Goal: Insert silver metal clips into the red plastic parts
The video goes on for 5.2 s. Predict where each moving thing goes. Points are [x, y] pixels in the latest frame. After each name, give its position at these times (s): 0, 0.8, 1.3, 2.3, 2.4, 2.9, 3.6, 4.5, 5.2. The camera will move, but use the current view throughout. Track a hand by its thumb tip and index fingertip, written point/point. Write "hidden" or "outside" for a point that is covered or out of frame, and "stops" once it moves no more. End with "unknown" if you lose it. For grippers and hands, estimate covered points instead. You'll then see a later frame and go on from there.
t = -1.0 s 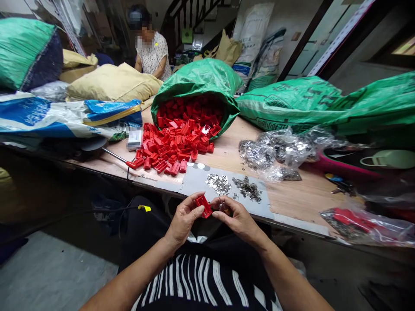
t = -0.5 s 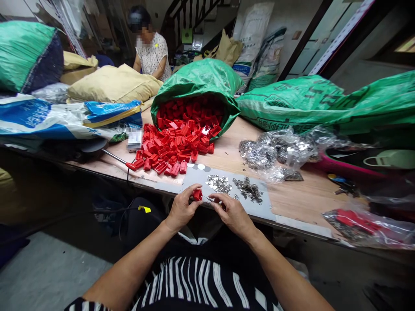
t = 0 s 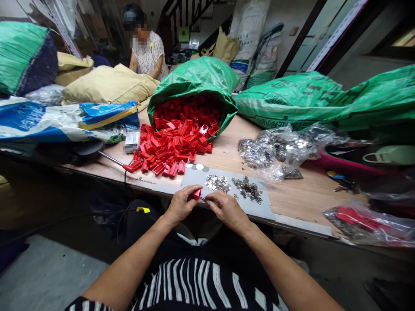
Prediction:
red plastic part: [196, 194] [192, 197] [196, 205] hidden hidden hidden hidden hidden hidden
red plastic part: [181, 168] [181, 168] [181, 168] [181, 168] [181, 168] [182, 168] [197, 221] [204, 226] [208, 221]
small yellow-handled screwdriver: [209, 201] [210, 198] [209, 207] hidden hidden hidden hidden [236, 197] [227, 208]
left hand: [199, 199]/[203, 187] [201, 201]/[198, 191] [192, 197]/[195, 199] [192, 210]/[189, 204] [191, 211]/[187, 204] [188, 210]/[190, 206] [194, 214]/[201, 209] [212, 215]/[210, 215] [217, 209]/[213, 212]
right hand: [209, 201]/[204, 200] [210, 201]/[205, 198] [205, 211]/[198, 199] [191, 189]/[190, 179] [186, 183]/[186, 169] [182, 176]/[182, 165] [205, 228]/[199, 214] [235, 196]/[233, 196] [222, 209]/[220, 211]

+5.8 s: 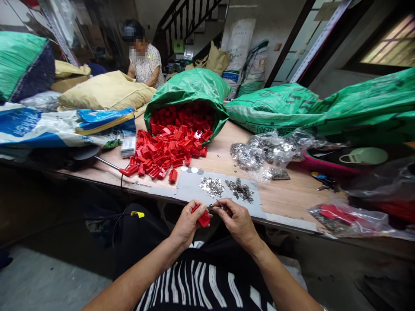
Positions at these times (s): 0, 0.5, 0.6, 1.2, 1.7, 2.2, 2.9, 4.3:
small yellow-handled screwdriver: [221, 206] [221, 213] [220, 214] [219, 215] [223, 211] [221, 215] [218, 216] [222, 214]
left hand: [206, 205]/[205, 209] [210, 219]/[206, 205] [210, 221]/[208, 206] [209, 220]/[206, 206] [210, 222]/[207, 208] [206, 220]/[208, 208] [208, 217]/[207, 201] [209, 225]/[208, 212]
right hand: [217, 207]/[214, 208] [216, 214]/[213, 213] [215, 215]/[211, 215] [212, 214]/[209, 217] [211, 213]/[215, 215] [211, 215]/[212, 220] [209, 222]/[205, 218] [212, 218]/[216, 217]

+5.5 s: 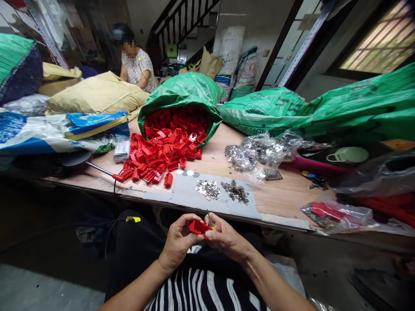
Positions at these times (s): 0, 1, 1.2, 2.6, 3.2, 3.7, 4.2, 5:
red plastic part: [199, 227] [190, 214] [190, 211] [196, 212] [192, 209] [187, 202] stops
small yellow-handled screwdriver: [211, 223] [219, 196] [223, 194] [210, 211] [206, 204] [205, 203] [203, 204] [199, 206]
left hand: [204, 235]/[200, 220] [194, 219]/[189, 206] [194, 215]/[190, 202] [200, 217]/[198, 201] [199, 216]/[193, 199] [192, 206]/[191, 196] [191, 206]/[195, 193] [193, 206]/[195, 196]
right hand: [208, 233]/[209, 226] [215, 197]/[215, 199] [218, 194]/[219, 195] [201, 214]/[206, 214] [199, 208]/[202, 208] [203, 205]/[199, 201] [202, 206]/[198, 204] [202, 207]/[196, 207]

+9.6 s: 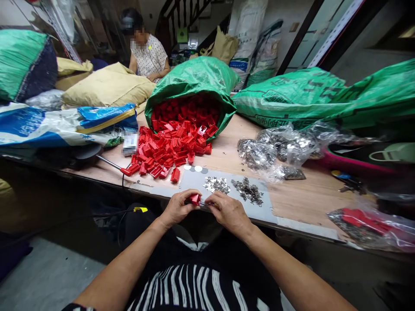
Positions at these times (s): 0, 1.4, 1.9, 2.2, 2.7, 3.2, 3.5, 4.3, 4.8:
red plastic part: [195, 199] [194, 200] [194, 209] [195, 212] [193, 212] hidden hidden hidden hidden
red plastic part: [175, 175] [175, 175] [175, 175] [175, 175] [175, 175] [175, 175] [175, 174] [190, 216] [191, 217]
small yellow-handled screwdriver: [206, 204] [214, 202] [207, 211] hidden hidden hidden hidden hidden [250, 196]
left hand: [200, 206]/[201, 196] [200, 207]/[200, 197] [192, 202]/[189, 206] [191, 204]/[194, 207] [190, 207]/[190, 211] [191, 218]/[189, 209] [188, 214]/[187, 210] [198, 221]/[195, 208] [198, 221]/[195, 211]
right hand: [210, 205]/[205, 203] [215, 204]/[211, 203] [205, 217]/[198, 202] [203, 217]/[196, 207] [204, 207]/[196, 206] [185, 188]/[180, 178] [177, 181]/[175, 178] [233, 201]/[233, 202] [250, 197]/[250, 199]

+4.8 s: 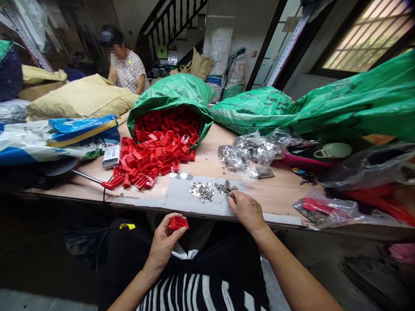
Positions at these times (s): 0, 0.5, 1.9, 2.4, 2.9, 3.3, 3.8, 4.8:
red plastic part: [178, 223] [179, 225] [183, 217] [183, 220] [186, 223] [189, 229] [187, 229] [183, 220]
small yellow-handled screwdriver: [231, 196] [239, 198] [209, 211] [200, 217] [204, 214] [203, 219] [203, 222] [214, 198]
small dark metal clip: hidden [232, 200] [201, 213] [192, 217] hidden hidden hidden hidden
left hand: [186, 226]/[182, 216] [186, 226]/[183, 217] [190, 222]/[185, 209] [191, 224]/[187, 211] [193, 227]/[191, 213] [196, 232]/[194, 218] [195, 235]/[191, 222] [189, 226]/[184, 215]
right hand: [231, 197]/[232, 199] [236, 198]/[236, 201] [204, 212]/[204, 212] [195, 218]/[192, 220] [194, 218]/[200, 219] [195, 223]/[200, 222] [195, 229]/[202, 226] [210, 198]/[213, 200]

